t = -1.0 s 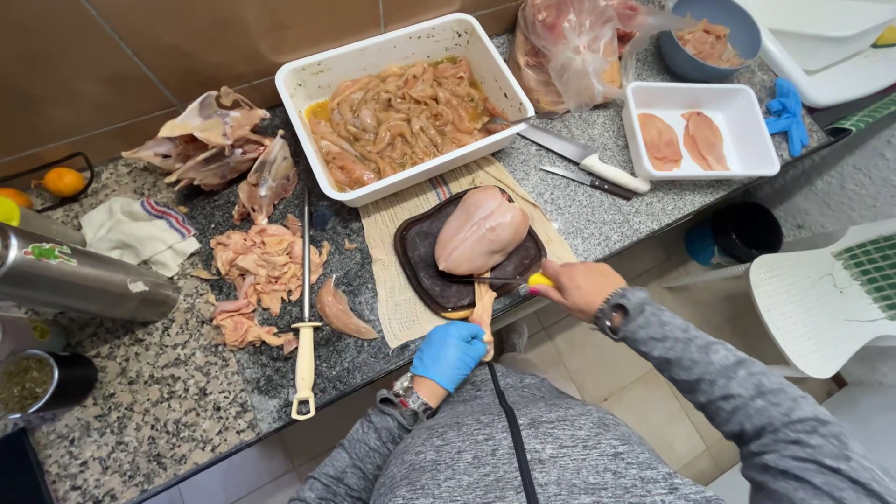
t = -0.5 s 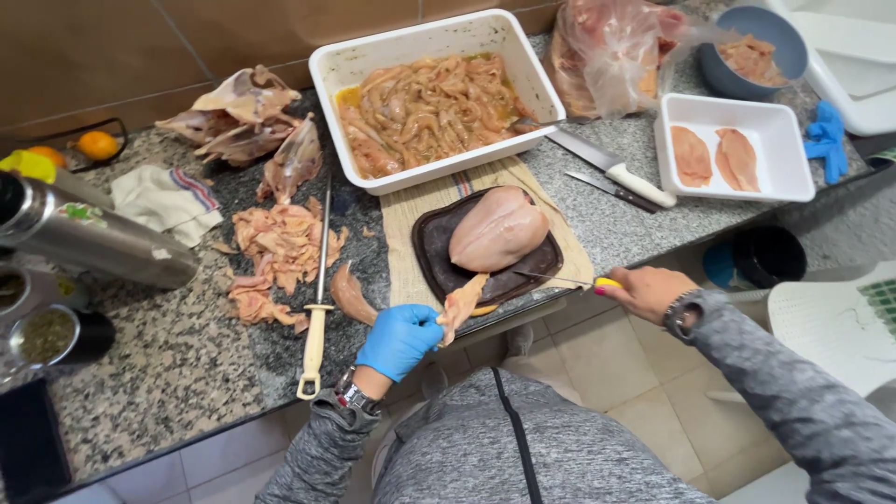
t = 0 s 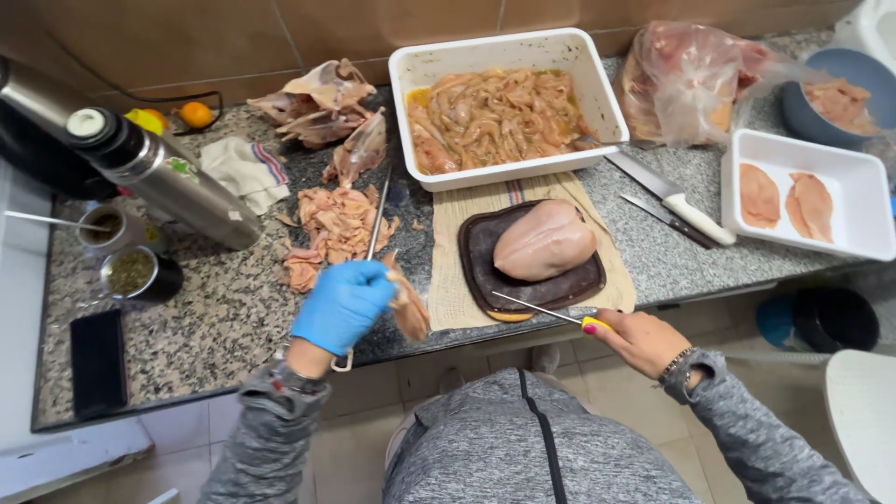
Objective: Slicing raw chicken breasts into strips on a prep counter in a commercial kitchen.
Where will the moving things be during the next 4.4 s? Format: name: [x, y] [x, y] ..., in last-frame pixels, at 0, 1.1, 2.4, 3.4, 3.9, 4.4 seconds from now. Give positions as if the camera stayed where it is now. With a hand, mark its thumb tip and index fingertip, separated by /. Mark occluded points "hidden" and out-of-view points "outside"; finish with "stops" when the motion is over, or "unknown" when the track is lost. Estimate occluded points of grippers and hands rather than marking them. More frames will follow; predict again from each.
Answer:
yellow-handled knife: [580, 321] [698, 317] [576, 228] [557, 242] [525, 282] [591, 269]
whole raw chicken breast: [545, 241] [569, 253] [543, 262] [544, 258] [547, 245] [547, 245]
left hand: [393, 284]/[399, 289] [592, 268]/[582, 226] [500, 249]/[498, 251] [502, 239]/[500, 245] [461, 210]/[458, 217] [339, 204]/[334, 194]
right hand: [592, 328]/[601, 327] [701, 333]/[698, 339] [605, 246]/[587, 213] [574, 248]/[569, 235] [553, 288]/[542, 278] [619, 285]/[604, 270]

